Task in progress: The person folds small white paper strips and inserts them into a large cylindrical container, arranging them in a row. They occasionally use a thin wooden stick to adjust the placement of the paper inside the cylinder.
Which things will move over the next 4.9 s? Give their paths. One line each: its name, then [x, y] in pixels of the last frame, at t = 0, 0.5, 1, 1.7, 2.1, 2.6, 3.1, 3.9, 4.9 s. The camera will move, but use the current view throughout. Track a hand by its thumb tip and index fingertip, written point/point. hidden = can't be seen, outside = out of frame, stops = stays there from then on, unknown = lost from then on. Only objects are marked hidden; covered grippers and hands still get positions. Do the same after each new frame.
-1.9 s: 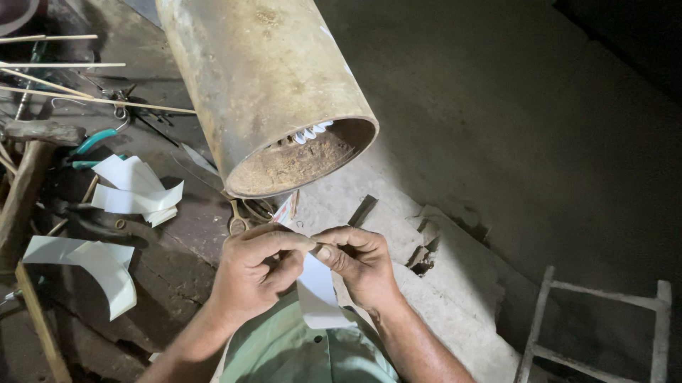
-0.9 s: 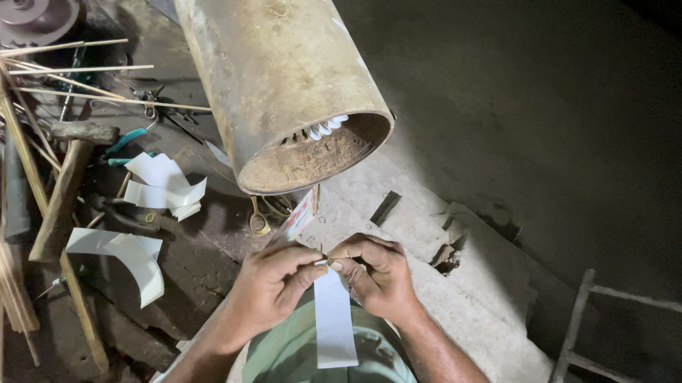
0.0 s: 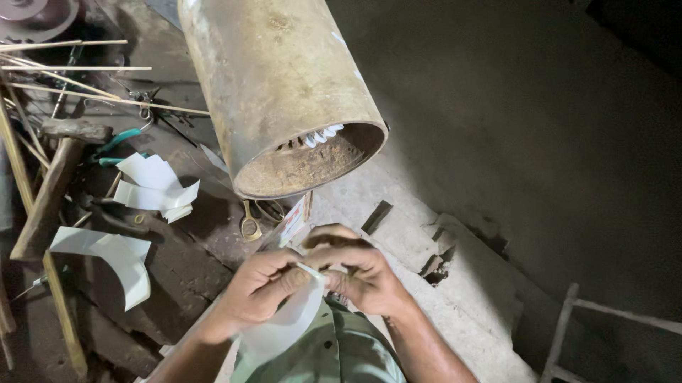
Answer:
white paper strip: [286, 317] [301, 300] [293, 254] [298, 267] [323, 213] [329, 202] [344, 204] hidden hidden
left hand: [307, 276]/[311, 279] [299, 293]/[297, 289] [284, 265]/[280, 264] [288, 256]/[296, 251] [262, 234]/[273, 220] [269, 261]/[281, 246] [266, 265]/[279, 253] [182, 154]/[202, 147] [221, 5]/[231, 4]
right hand: [322, 283]/[313, 266] [311, 288]/[307, 280] [345, 233]/[348, 233] [299, 291]/[307, 254] [318, 224]/[322, 209] [325, 178]/[330, 169] [345, 182]/[338, 164] [339, 184]/[335, 193] [316, 185]/[329, 160]

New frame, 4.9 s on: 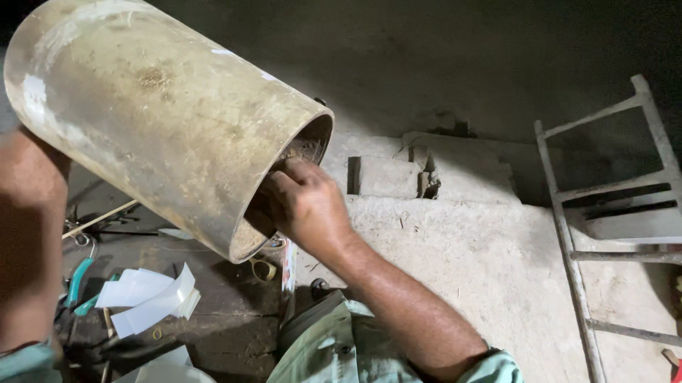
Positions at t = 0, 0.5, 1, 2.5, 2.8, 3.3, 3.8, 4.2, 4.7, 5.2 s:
white paper strip: hidden hidden [278, 164] [249, 170] stops
white paper strip: hidden hidden hidden [146, 311] [144, 347] [345, 311] [387, 317] [392, 318] [391, 318] [383, 329]
left hand: [54, 94]/[64, 86] [60, 90]/[74, 83] [58, 91]/[80, 87] [185, 290]/[153, 298] [188, 323]/[183, 332] [306, 306]/[280, 288] [343, 284]/[345, 275] [360, 285]/[351, 271] [349, 280]/[345, 275] [344, 276]/[338, 278]
right hand: [282, 201]/[277, 172] [265, 210]/[276, 180] [282, 193]/[290, 173] [328, 276]/[327, 269] [299, 283]/[299, 283] [326, 294]/[317, 269] [357, 275]/[345, 274] [368, 270]/[358, 262] [357, 265]/[359, 266] [358, 267]/[354, 266]

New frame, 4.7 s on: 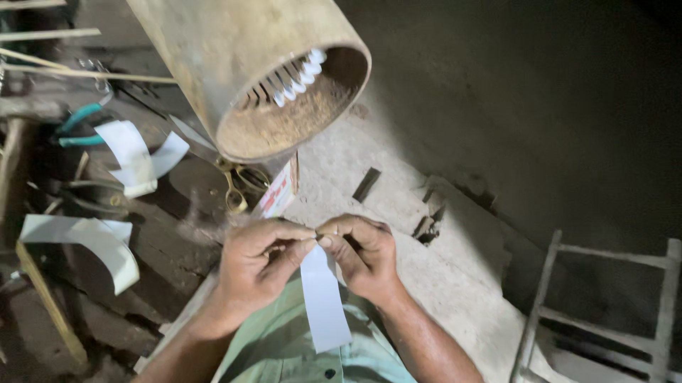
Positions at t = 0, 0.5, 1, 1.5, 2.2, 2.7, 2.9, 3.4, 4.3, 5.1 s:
white paper strip: [324, 297] [311, 302] [305, 271] [305, 276] [291, 236] [324, 265] [309, 286] [307, 311] [303, 313] [279, 317]
small thin wooden stick: [328, 233] [327, 237] [346, 218] [320, 264] hidden hidden hidden [330, 256] [312, 252] [316, 275]
left hand: [307, 242]/[307, 235] [305, 236]/[300, 235] [297, 222]/[295, 224] [304, 278]/[298, 277] [285, 236]/[280, 240] [285, 246]/[299, 218] [300, 248]/[306, 229] [311, 267]/[314, 247] [298, 256]/[296, 256] [310, 271]/[302, 267]
right hand: [322, 236]/[324, 237] [322, 238]/[319, 235] [351, 220]/[345, 212] [315, 264]/[307, 259] [334, 225]/[333, 218] [321, 242]/[332, 225] [307, 262]/[312, 235] [323, 264]/[323, 252] [315, 257]/[315, 252] [312, 278]/[314, 268]

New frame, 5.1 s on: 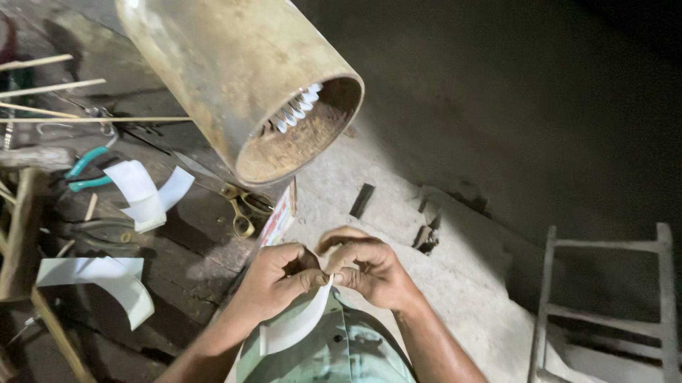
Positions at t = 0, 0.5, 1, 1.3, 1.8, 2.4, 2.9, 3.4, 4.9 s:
white paper strip: [299, 322] [318, 295] [328, 247] [334, 268] [301, 250] [296, 168] [281, 166] hidden [271, 136]
left hand: [324, 276]/[315, 274] [316, 263]/[306, 268] [304, 254]/[310, 266] [305, 254]/[307, 248] [279, 243]/[280, 238] [250, 217]/[257, 208] [247, 236]/[254, 226] [244, 241]/[250, 242] [155, 10]/[157, 16]
right hand: [328, 280]/[329, 271] [333, 266]/[334, 260] [347, 253]/[349, 229] [334, 257]/[330, 248] [311, 286]/[314, 238] [297, 168]/[302, 166] [289, 158]/[279, 135] [285, 163]/[278, 153] [280, 152]/[282, 147]

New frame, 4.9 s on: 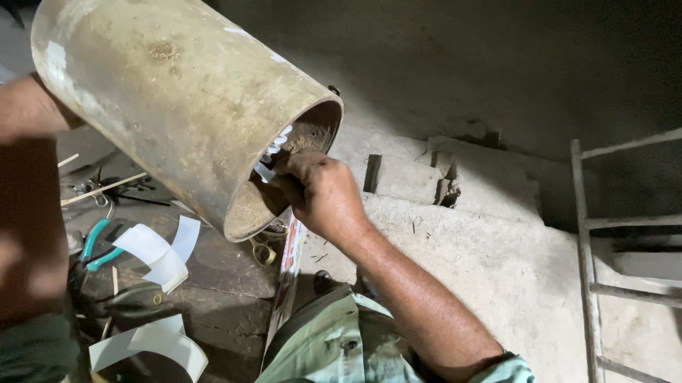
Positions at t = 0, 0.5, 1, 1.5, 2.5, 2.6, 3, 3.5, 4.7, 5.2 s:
white paper strip: [183, 240] [183, 240] [183, 240] [183, 240] [280, 296] [331, 312] [403, 307] [430, 312] [376, 301] [356, 311]
small thin wooden stick: hidden hidden hidden hidden hidden hidden [381, 259] [407, 253] hidden hidden
left hand: [97, 68]/[102, 73] [102, 67]/[105, 74] [131, 80]/[128, 86] [138, 189]/[119, 187] [254, 266]/[253, 257] [307, 274]/[303, 266] [372, 277]/[375, 269] [399, 267]/[399, 258] [347, 251]/[345, 250] [345, 256]/[347, 254]
right hand: [279, 181]/[280, 174] [268, 175]/[279, 169] [272, 171]/[284, 160] [339, 207]/[343, 208] [357, 273]/[353, 256] [359, 276]/[349, 255] [390, 264]/[379, 258] [411, 260]/[400, 251] [364, 244]/[362, 235] [366, 257]/[355, 247]

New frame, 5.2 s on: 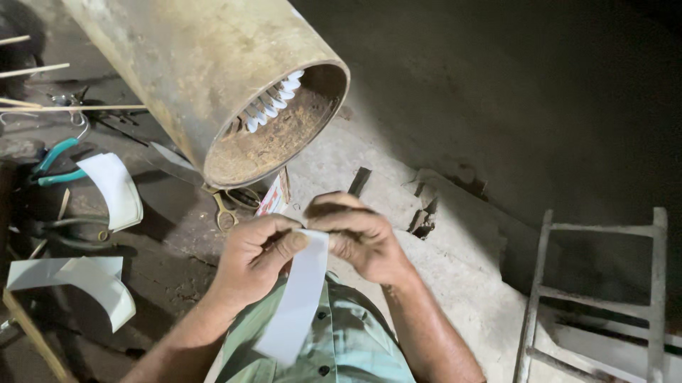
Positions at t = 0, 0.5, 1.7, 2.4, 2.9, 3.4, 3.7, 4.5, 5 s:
white paper strip: [297, 297] [293, 285] [340, 255] [338, 326] [334, 327] [319, 321] [311, 289] [299, 290] [312, 254]
small thin wooden stick: hidden [310, 265] hidden [346, 266] [345, 269] hidden hidden hidden hidden
left hand: [303, 240]/[306, 240] [301, 270]/[295, 273] [340, 313]/[336, 288] [331, 272]/[333, 264] [330, 276]/[328, 266] [315, 262]/[312, 264] [302, 245]/[300, 244] [302, 277]/[298, 271] [308, 260]/[298, 265]
right hand: [323, 245]/[315, 233] [310, 268]/[303, 258] [343, 234]/[345, 214] [346, 272]/[341, 264] [341, 272]/[341, 265] [329, 263]/[328, 260] [336, 243]/[337, 236] [312, 277]/[310, 269] [355, 225]/[355, 221]

